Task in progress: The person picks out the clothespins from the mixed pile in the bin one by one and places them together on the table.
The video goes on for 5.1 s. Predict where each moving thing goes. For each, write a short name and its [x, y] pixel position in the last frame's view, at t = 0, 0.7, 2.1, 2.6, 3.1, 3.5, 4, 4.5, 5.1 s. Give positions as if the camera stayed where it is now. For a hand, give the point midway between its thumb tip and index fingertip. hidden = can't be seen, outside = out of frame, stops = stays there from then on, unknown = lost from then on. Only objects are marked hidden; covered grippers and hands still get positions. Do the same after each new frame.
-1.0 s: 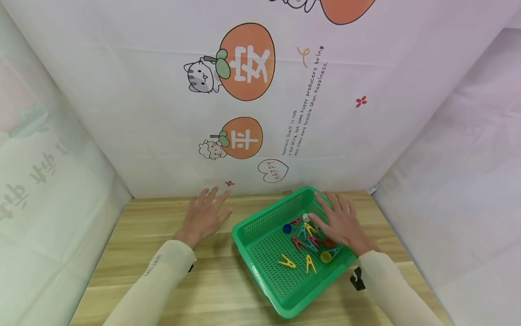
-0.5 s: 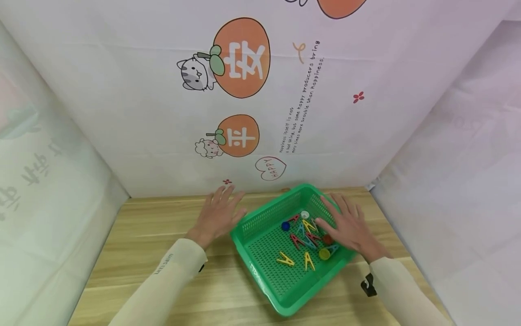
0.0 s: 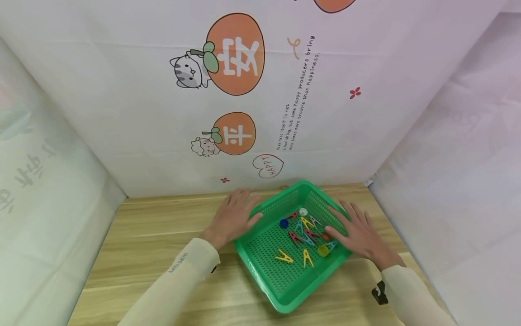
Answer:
yellow clothespin: [284, 257] [284, 257] [284, 257] [284, 257] [288, 258] [288, 258] [287, 253] [284, 249] [275, 241]
left hand: [267, 205] [288, 216] [296, 252] [294, 252] [290, 252] [286, 255] [284, 250] [284, 246] [275, 239]
right hand: [333, 218] [340, 226] [345, 234] [349, 238] stops

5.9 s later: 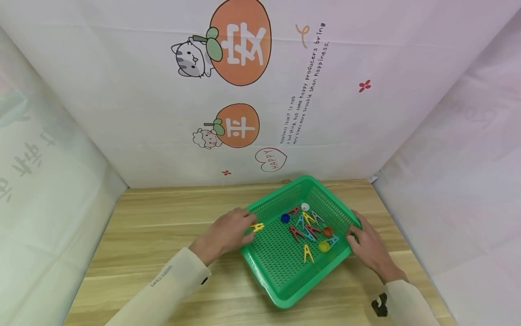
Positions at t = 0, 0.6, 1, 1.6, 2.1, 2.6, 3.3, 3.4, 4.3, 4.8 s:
yellow clothespin: [256, 227] [240, 223] [219, 218] [189, 218] [172, 221] [161, 222] [158, 224] stops
left hand: [260, 230] [245, 227] [225, 222] [195, 221] [177, 225] [166, 226] [163, 228] [164, 227] [164, 227] [165, 221]

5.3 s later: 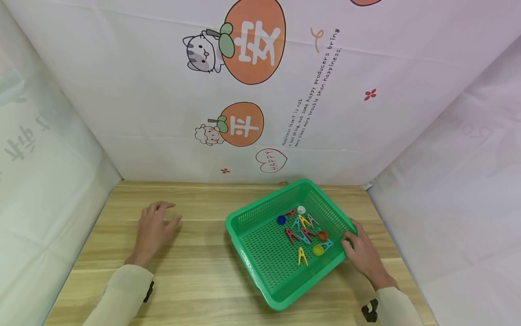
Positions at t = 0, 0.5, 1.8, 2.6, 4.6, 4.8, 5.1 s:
left hand: [182, 211] [202, 207] [262, 215] [293, 229] [301, 260] stops

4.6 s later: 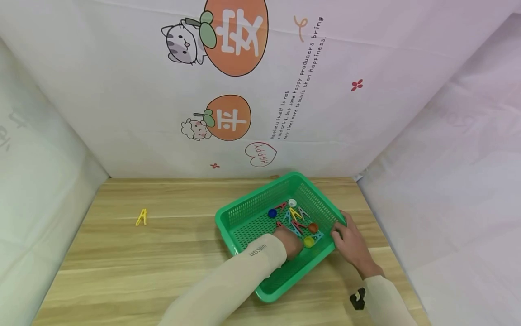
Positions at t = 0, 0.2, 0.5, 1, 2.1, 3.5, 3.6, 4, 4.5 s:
yellow clothespin: hidden hidden hidden hidden [290, 232] [228, 215] [225, 212] [201, 207] [180, 206]
left hand: [292, 253] [292, 254] [292, 254] [297, 257] [295, 241] [237, 226] [232, 224] [210, 219] [188, 216]

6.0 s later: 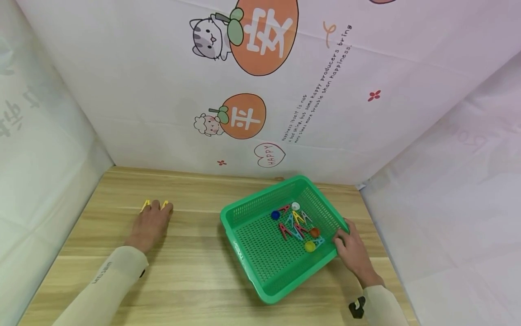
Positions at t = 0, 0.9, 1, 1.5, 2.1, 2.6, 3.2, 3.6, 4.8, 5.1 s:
left hand: [175, 215] [172, 217] [172, 217] [176, 216] [178, 209] [196, 202] [232, 201] [245, 203] [281, 213] [285, 213]

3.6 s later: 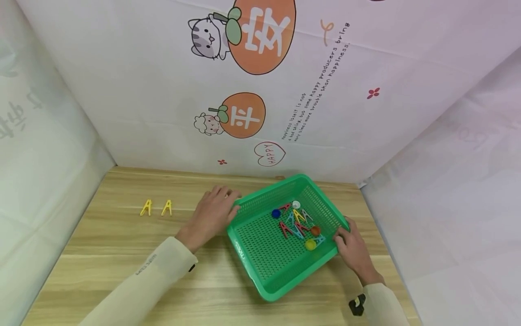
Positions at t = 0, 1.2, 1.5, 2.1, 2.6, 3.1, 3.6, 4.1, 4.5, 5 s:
left hand: [245, 202] [282, 211] [285, 211] [288, 210] [292, 211] [294, 214] [296, 224] [299, 229] [296, 231] [293, 234]

